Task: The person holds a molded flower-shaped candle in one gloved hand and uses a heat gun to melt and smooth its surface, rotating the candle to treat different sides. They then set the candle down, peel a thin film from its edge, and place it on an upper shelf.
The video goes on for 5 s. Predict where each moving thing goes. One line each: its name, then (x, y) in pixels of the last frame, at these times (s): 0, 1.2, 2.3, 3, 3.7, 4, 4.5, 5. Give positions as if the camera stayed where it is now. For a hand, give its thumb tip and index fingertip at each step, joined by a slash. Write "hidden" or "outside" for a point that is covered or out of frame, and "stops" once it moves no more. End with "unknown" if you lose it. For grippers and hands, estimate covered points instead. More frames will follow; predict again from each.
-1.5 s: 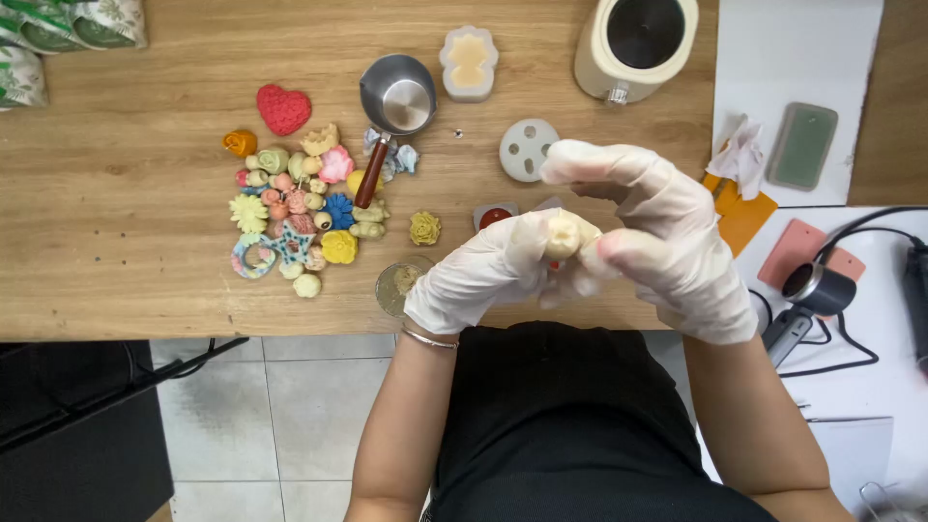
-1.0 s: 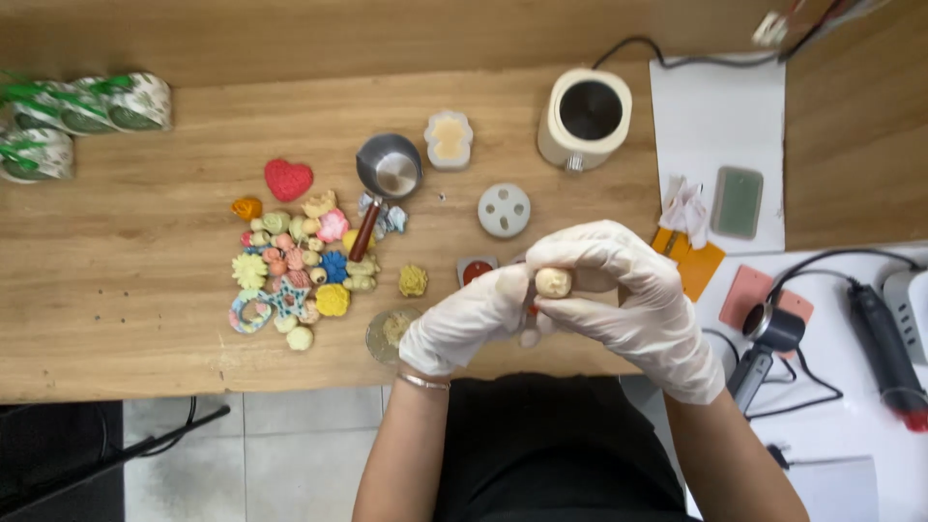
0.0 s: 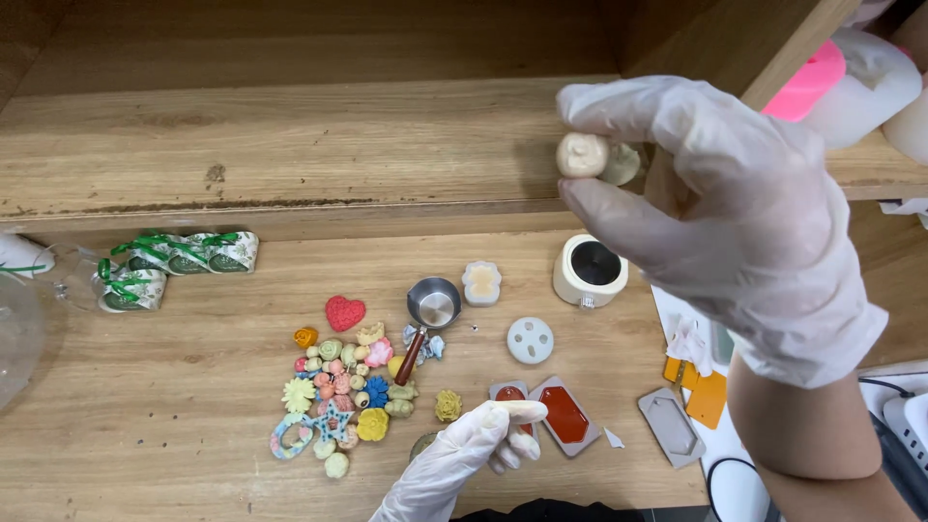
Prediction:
small white paper scrap: (612, 436) (612, 436) (612, 436) (612, 436) (604, 441) (592, 439) (588, 446) (587, 447)
left hand: (491, 417)/(531, 421) outside/(626, 478) (511, 410)/(490, 391) (548, 492)/(517, 497) (579, 471)/(554, 467) (580, 462)/(546, 446) stops
right hand: (579, 166)/(607, 133) (632, 383)/(625, 347) (611, 452)/(620, 437) (617, 444)/(627, 441) (604, 445)/(601, 437) (597, 446)/(594, 437) (592, 453)/(590, 441) (591, 452)/(589, 442)

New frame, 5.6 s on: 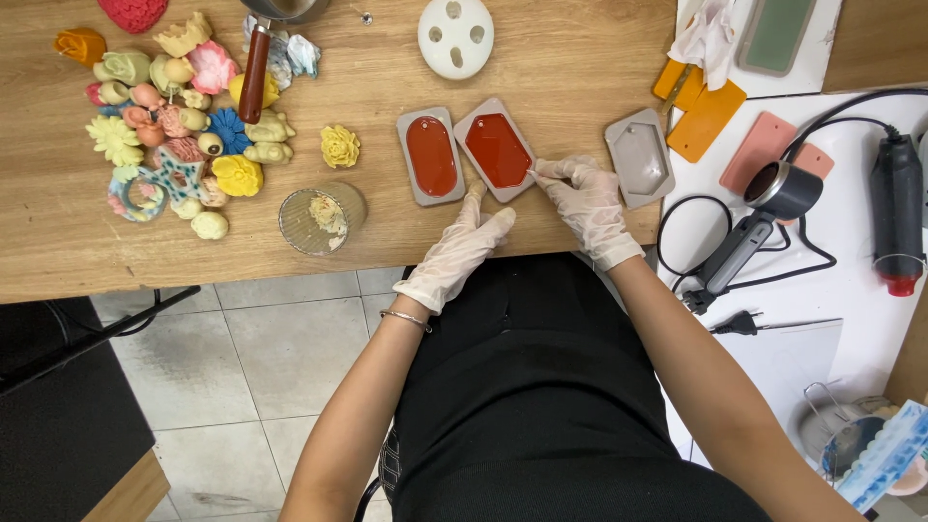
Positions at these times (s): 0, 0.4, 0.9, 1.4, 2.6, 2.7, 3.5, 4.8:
small white paper scrap: (532, 173) (506, 199) (343, 230) (339, 241) (581, 196) stops
left hand: (511, 215)/(477, 183) (493, 216)/(467, 188) (330, 272)/(240, 234) (334, 246)/(251, 203) (390, 194)/(348, 142) (386, 192)/(342, 142) (308, 229)/(280, 194) (262, 161)/(232, 117)
right hand: (537, 179)/(537, 166) (513, 202)/(512, 191) (357, 225)/(356, 216) (351, 239)/(340, 235) (575, 189)/(601, 166) (561, 166)/(588, 137) (336, 9)/outside (337, 8)/outside

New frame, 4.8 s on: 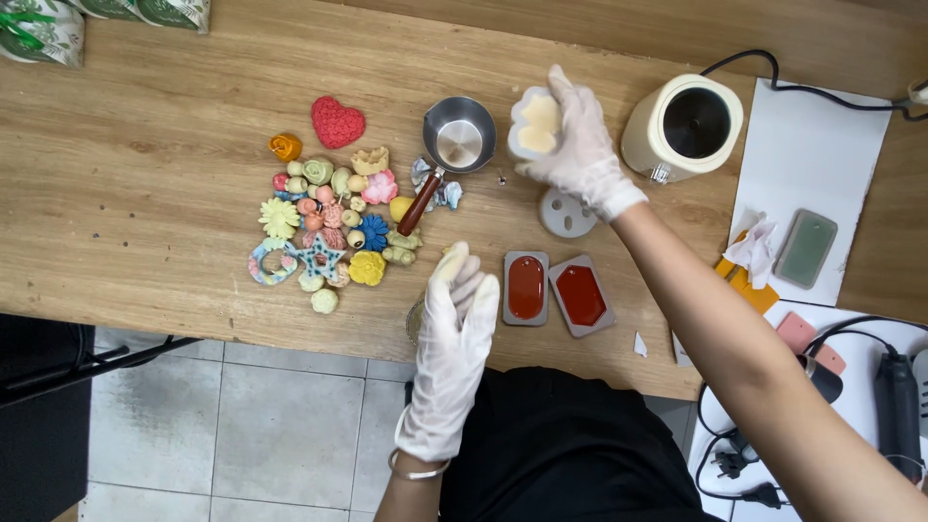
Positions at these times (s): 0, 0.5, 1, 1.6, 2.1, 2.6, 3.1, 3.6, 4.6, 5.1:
white flower-shaped silicone mold with cream wax: (536, 123) (648, 289) (668, 325) (677, 338) (697, 335) (682, 329) (646, 320) (661, 326) (662, 328) (639, 323)
dark blue handheld blower (heat gun): (819, 380) (819, 380) (802, 371) (789, 367) (790, 326) (687, 310) (688, 314) (709, 308) (696, 308) (689, 308)
left hand: (491, 288)/(461, 247) (663, 280)/(662, 259) (691, 313)/(692, 304) (702, 318)/(691, 309) (693, 297)/(698, 293) (688, 301)/(686, 287) (669, 309)/(646, 288) (652, 293)/(666, 285) (651, 293)/(662, 285) (672, 330)/(640, 297)
right hand: (515, 175)/(562, 68) (653, 347)/(765, 227) (830, 394)/(829, 386) (796, 382)/(808, 394) (803, 365)/(806, 352) (710, 361)/(738, 343) (728, 372)/(762, 333) (742, 363)/(789, 328) (717, 357)/(759, 333) (714, 357)/(749, 331)

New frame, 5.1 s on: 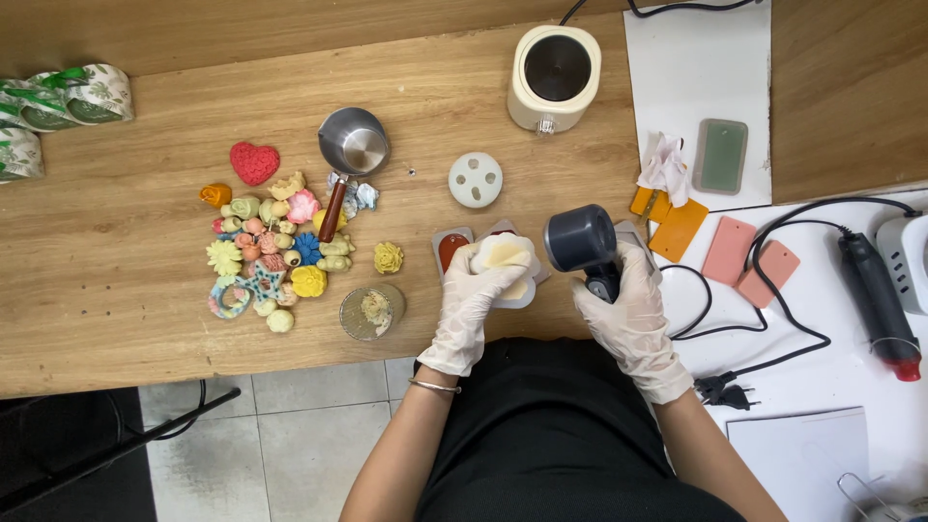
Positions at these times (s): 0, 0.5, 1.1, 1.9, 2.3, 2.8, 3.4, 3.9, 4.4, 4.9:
white flower-shaped silicone mold with cream wax: (506, 268) (505, 268) (488, 253) (469, 251) (469, 252) (456, 238) (463, 228) (450, 216) (446, 228) (451, 313)
dark blue handheld blower (heat gun): (584, 248) (583, 251) (552, 258) (536, 251) (540, 252) (534, 249) (542, 245) (527, 222) (536, 245) (544, 323)
left hand: (522, 265)/(501, 245) (521, 267)/(505, 246) (503, 263)/(491, 234) (479, 260)/(474, 235) (480, 260)/(473, 233) (424, 201)/(463, 205) (420, 186)/(469, 196) (405, 174)/(464, 189) (403, 182)/(459, 188) (401, 275)/(458, 272)
right hand: (575, 281)/(602, 249) (576, 285)/(604, 251) (535, 287)/(577, 260) (517, 280)/(561, 251) (516, 280)/(560, 254) (512, 279)/(559, 251) (514, 271)/(559, 249) (498, 250)/(544, 231) (507, 276)/(553, 247) (517, 357)/(554, 331)

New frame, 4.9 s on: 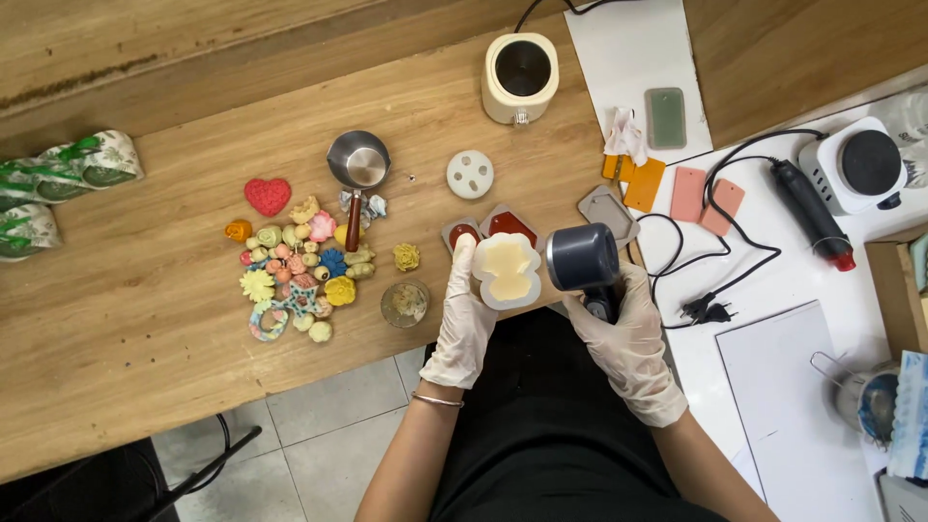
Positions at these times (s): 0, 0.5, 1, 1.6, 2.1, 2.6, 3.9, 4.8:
white flower-shaped silicone mold with cream wax: (506, 271) (477, 293) (413, 303) (443, 314) (428, 301) (435, 313) (448, 309) (402, 256)
dark blue handheld blower (heat gun): (584, 265) (574, 283) (514, 303) (510, 307) (508, 308) (511, 304) (512, 306) (487, 234)
left hand: (462, 243)/(503, 238) (441, 256)/(505, 266) (399, 258)/(457, 285) (399, 284)/(460, 274) (366, 294)/(425, 265) (384, 316)/(430, 275) (398, 307)/(444, 273) (353, 223)/(407, 217)
right hand: (567, 299)/(594, 271) (548, 321)/(573, 293) (492, 340)/(518, 308) (488, 348)/(510, 319) (490, 344)/(514, 316) (494, 336)/(523, 305) (497, 340)/(528, 304) (459, 262)/(502, 237)

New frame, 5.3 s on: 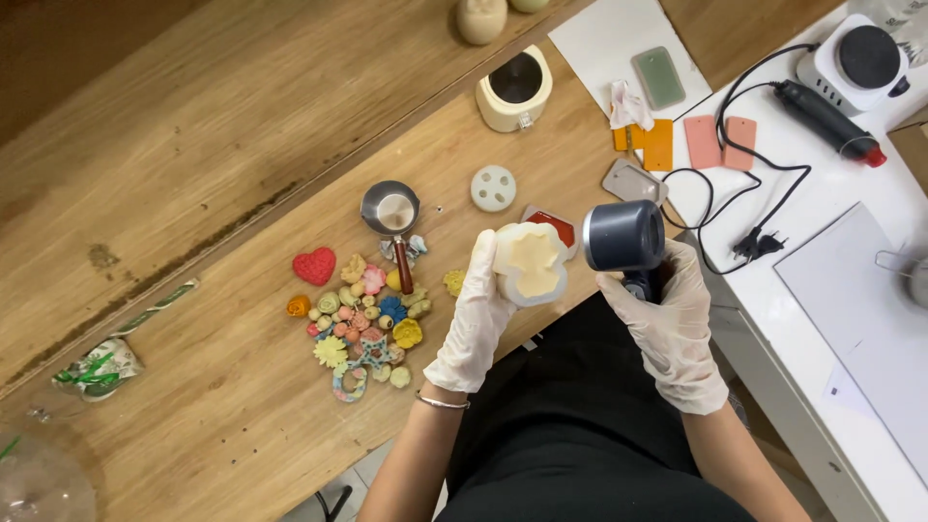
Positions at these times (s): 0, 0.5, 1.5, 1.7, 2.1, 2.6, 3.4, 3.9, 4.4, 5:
white flower-shaped silicone mold with cream wax: (529, 262) (595, 245) (648, 239) (650, 246) (630, 243) (640, 248) (623, 244) (628, 260) (626, 269) (623, 269)
dark blue handheld blower (heat gun): (625, 245) (701, 199) (740, 210) (724, 222) (713, 222) (703, 225) (686, 239) (678, 245) (671, 253) (679, 256)
left hand: (481, 240)/(525, 231) (548, 232)/(579, 216) (612, 238)/(624, 210) (614, 246)/(629, 215) (594, 243)/(605, 217) (605, 247)/(619, 214) (601, 251)/(604, 220) (619, 254)/(603, 226) (669, 275)/(623, 246) (639, 268)/(612, 246)
right hand: (598, 283)/(635, 253) (677, 241)/(703, 204) (726, 249)/(749, 215) (712, 260)/(736, 224) (697, 263)/(721, 226) (690, 264)/(714, 225) (678, 273)/(700, 237) (672, 278)/(695, 238) (670, 284)/(690, 245) (678, 284)/(701, 248)

